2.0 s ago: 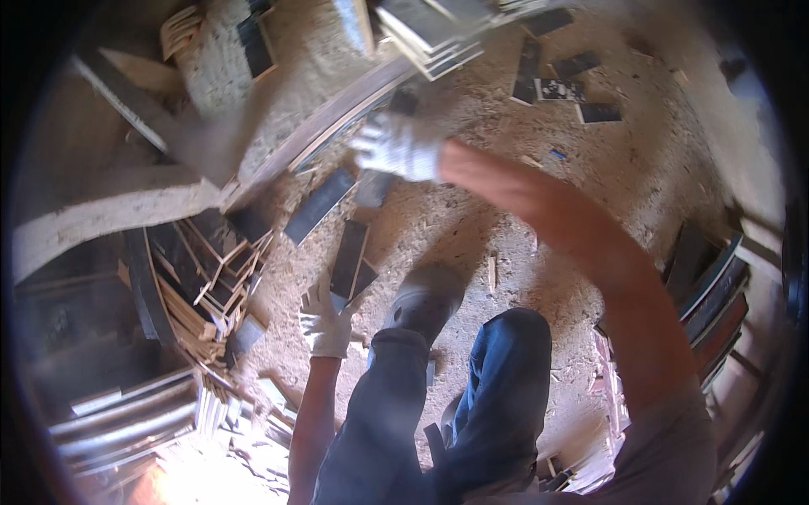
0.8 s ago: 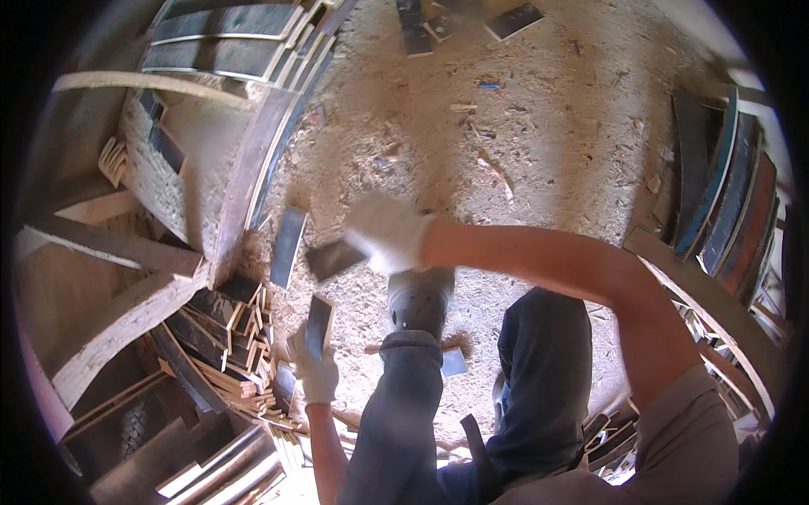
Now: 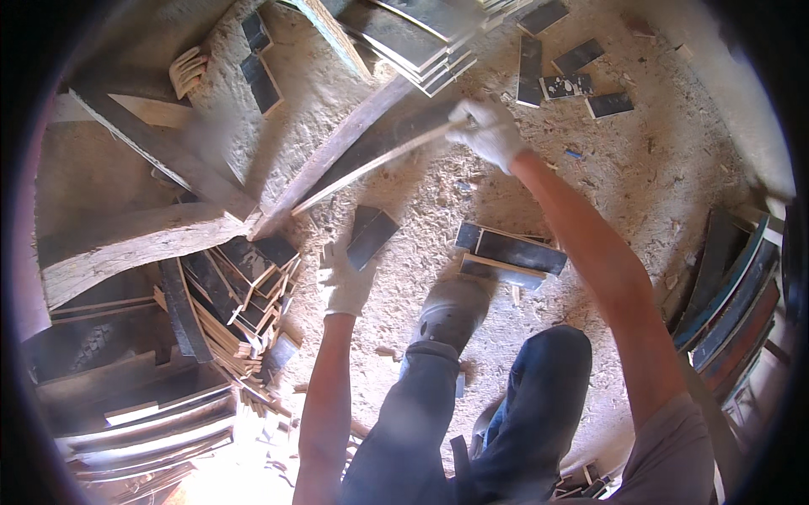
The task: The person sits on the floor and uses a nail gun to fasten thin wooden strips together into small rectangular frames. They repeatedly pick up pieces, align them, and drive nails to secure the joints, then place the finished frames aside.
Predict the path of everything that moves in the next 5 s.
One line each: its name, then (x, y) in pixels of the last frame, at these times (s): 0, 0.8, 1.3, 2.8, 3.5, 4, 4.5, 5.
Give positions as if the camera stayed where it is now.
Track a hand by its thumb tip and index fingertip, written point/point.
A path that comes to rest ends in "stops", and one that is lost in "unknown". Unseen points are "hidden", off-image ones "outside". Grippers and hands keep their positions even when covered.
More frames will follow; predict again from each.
long dark plywood plank: (377, 154) (401, 229) (351, 207) stops
bundle of short plywood strips: (509, 252) (509, 252) (509, 252) (490, 244) (506, 232) (477, 240) (410, 234) (387, 239)
short black plywood strip: (372, 237) (379, 259) (362, 337) (466, 187) (491, 199) (455, 200) hidden hidden
short black plywood strip: (609, 105) (609, 105) (609, 105) (609, 105) (609, 105) (609, 105) (600, 118) (577, 88)
left hand: (376, 260)/(348, 234) (392, 280)/(362, 259) (368, 354)/(357, 336) (477, 224)/(441, 210) (484, 238)/(500, 222) (439, 240)/(475, 234) (368, 233)/(419, 195) (344, 237)/(390, 202)
right hand: (449, 131)/(455, 119) (464, 286)/(472, 259) (471, 275)/(476, 238) (502, 278)/(527, 234) (491, 274)/(521, 223) (493, 248)/(503, 219) (613, 125)/(609, 106) (594, 85)/(569, 55)

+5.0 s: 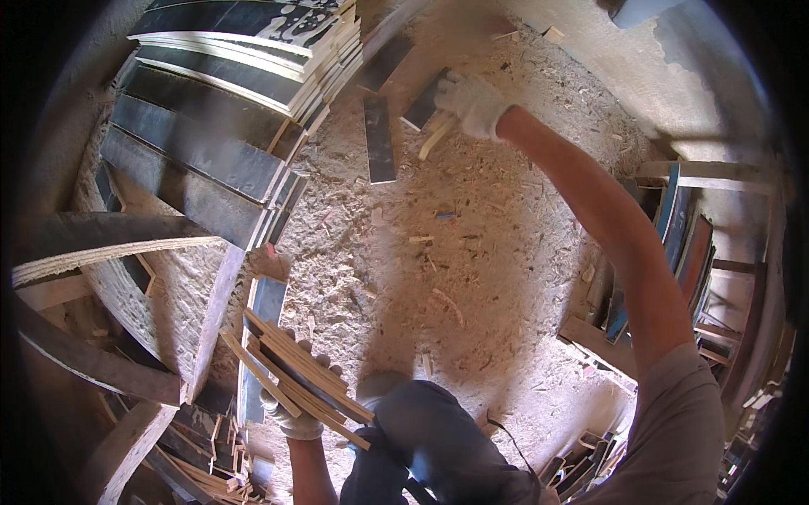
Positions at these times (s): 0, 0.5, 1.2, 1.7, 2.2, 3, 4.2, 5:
bundle of short plywood strips: (298, 375) (287, 380) (297, 382) (291, 399) (424, 436) hidden (723, 452) (714, 402)
short black plywood strip: (439, 133) (389, 94) (401, 171) (403, 290) hidden hidden hidden hidden
short black plywood strip: (379, 139) (379, 139) (374, 236) (377, 255) hidden hidden hidden hidden
left hand: (262, 395)/(287, 335) (256, 403)/(278, 346) (260, 401)/(286, 344) (249, 400)/(269, 356) (298, 423)/(313, 369) unknown
right hand: (458, 120)/(424, 97) (419, 85)/(385, 69) (423, 161)/(389, 154) (421, 282)/(411, 255) outside/(501, 431) unknown

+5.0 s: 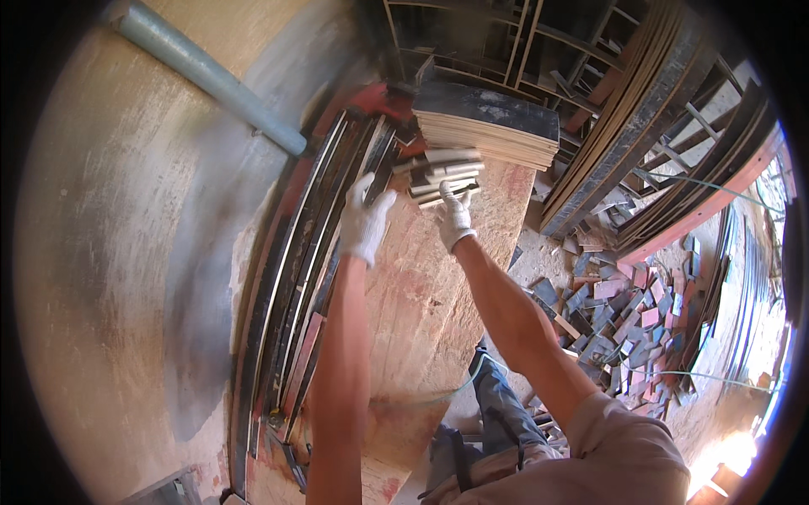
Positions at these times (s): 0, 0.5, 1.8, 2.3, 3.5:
bundle of short plywood strips: (442, 177) (427, 171) hidden hidden hidden
left hand: (385, 205)/(365, 188) (418, 472)/(422, 470) (498, 492)/(501, 487) outside outside
right hand: (435, 191)/(455, 193) (509, 349)/(511, 352) (376, 471)/(380, 464) (370, 487)/(362, 479) outside

